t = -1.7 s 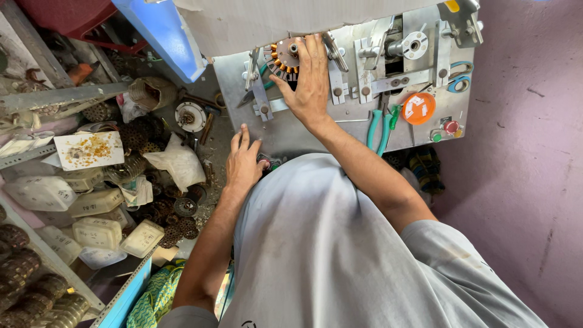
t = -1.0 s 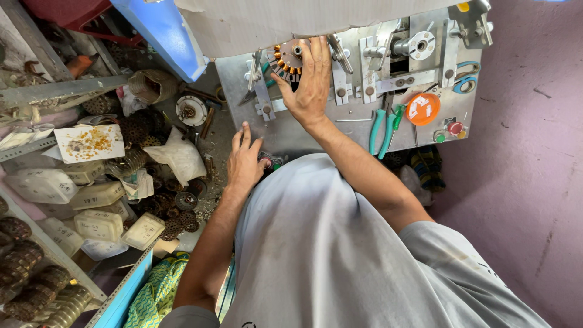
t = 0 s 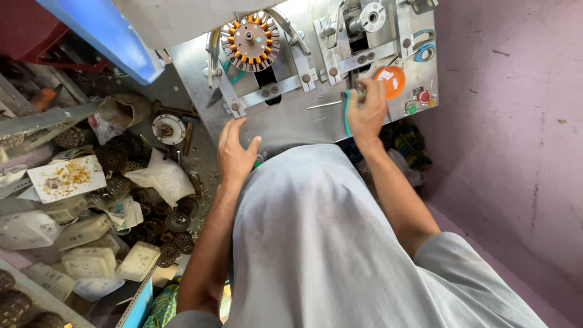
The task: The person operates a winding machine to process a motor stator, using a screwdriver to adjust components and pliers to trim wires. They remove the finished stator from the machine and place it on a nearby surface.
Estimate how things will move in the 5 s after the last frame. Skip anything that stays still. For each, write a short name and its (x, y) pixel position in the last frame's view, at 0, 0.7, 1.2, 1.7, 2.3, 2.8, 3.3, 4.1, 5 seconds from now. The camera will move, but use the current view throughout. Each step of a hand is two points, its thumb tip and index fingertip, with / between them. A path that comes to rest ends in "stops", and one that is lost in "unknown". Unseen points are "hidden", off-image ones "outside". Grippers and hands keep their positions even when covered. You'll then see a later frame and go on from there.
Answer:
green-handled screwdriver: (363, 88) (365, 86) (367, 84) (258, 13) (259, 7) (257, 11) (255, 10) (324, 81) (314, 97)
left hand: (259, 140)/(243, 119) (275, 95)/(258, 83) (277, 69)/(223, 47) (279, 60)/(222, 42) (279, 59)/(221, 42) (278, 61)/(222, 42) (278, 60)/(222, 40) (251, 153)/(243, 148) (246, 160)/(241, 148)
right hand: (353, 90)/(358, 80) (366, 94)/(369, 88) (362, 88)/(367, 74) (269, 26)/(271, 14) (259, 17)/(269, 8) (259, 21)/(264, 16) (251, 17)/(258, 12) (329, 82)/(336, 76) (314, 100)/(319, 91)

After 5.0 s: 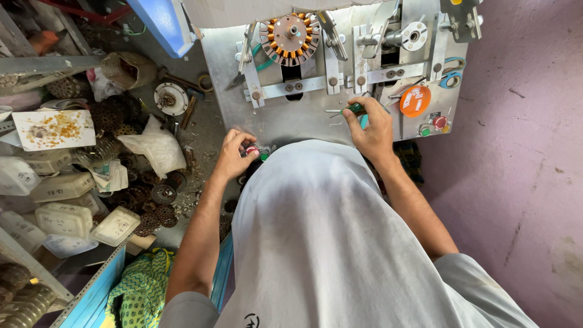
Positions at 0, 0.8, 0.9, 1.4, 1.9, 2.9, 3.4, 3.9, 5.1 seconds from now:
green-handled screwdriver: (350, 109) (346, 108) (346, 108) (344, 103) (347, 52) (329, 19) stops
right hand: (345, 111)/(352, 102) (340, 110)/(347, 101) (341, 110)/(347, 101) (344, 106)/(349, 98) (355, 66)/(364, 55) (334, 31)/(340, 19) stops

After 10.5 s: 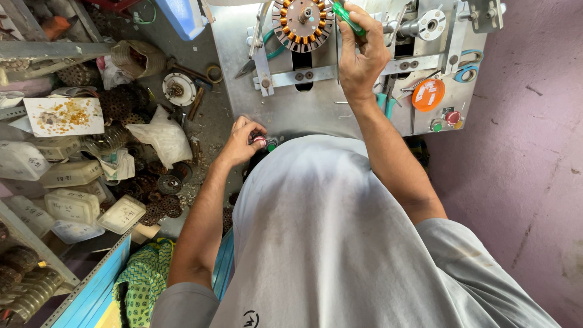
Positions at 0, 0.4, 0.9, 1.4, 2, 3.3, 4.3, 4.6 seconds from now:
green-handled screwdriver: (339, 9) (339, 10) (339, 10) (339, 10) (339, 8) (339, 7) (341, 8) (354, 54)
left hand: (265, 144)/(265, 133) (264, 144)/(265, 133) (264, 144)/(265, 133) (264, 144)/(264, 133) (264, 143)/(265, 133) (264, 143)/(265, 132) (263, 142)/(264, 131) (260, 134)/(258, 123)
right hand: (343, 23)/(351, 15) (343, 24)/(351, 15) (343, 24)/(351, 16) (342, 23)/(350, 14) (343, 22)/(351, 13) (344, 21)/(352, 12) (345, 21)/(352, 11) (362, 64)/(370, 56)

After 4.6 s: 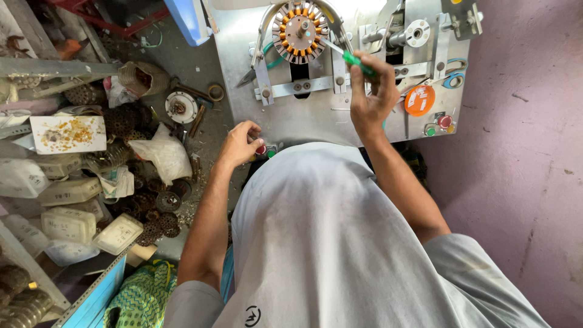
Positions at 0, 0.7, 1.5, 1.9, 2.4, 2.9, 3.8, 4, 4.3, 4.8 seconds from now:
green-handled screwdriver: (347, 56) (325, 133) (321, 127) stops
left hand: (261, 141)/(259, 130) (241, 45)/(238, 39) (263, 8)/outside outside (286, 8)/outside (268, 18)/(271, 15) (293, 84)/(288, 61) (303, 95)/(301, 73) (311, 121)/(315, 94) (322, 134)/(325, 120)
right hand: (355, 65)/(362, 58) (336, 128)/(341, 117) (282, 87)/(315, 54) (296, 84)/(311, 44) (297, 85)/(311, 46) (300, 84)/(312, 47) (302, 82)/(314, 50) (305, 81)/(313, 52) (318, 68)/(320, 35) (371, 95)/(365, 95)

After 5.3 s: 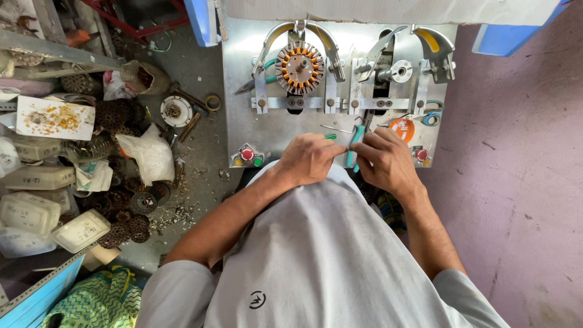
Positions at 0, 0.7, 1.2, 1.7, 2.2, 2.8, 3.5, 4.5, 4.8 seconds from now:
copper-wound motor stator: (300, 67) (300, 67) (300, 67) (300, 67) (300, 67) (300, 67) (300, 67) (293, 86) (310, 107)
thin metal rod: (337, 129) (337, 129) (341, 125) (321, 106) (317, 99) (315, 98) (315, 117) (299, 141) hidden
left hand: (332, 156)/(341, 153) (316, 160)/(326, 138) (302, 134)/(301, 126) (309, 89)/(310, 85) (306, 91)/(304, 87) (305, 90)/(302, 81) (297, 121)/(298, 120) (272, 149)/(256, 127) (302, 120)/(298, 110)
right hand: (360, 155)/(354, 147) (349, 94)/(347, 81) (351, 134)/(354, 132) (330, 111)/(324, 113) (325, 105)/(323, 104) (321, 105)/(324, 101) (330, 122)/(330, 119) (298, 73)/(307, 73) (326, 89)/(326, 91)

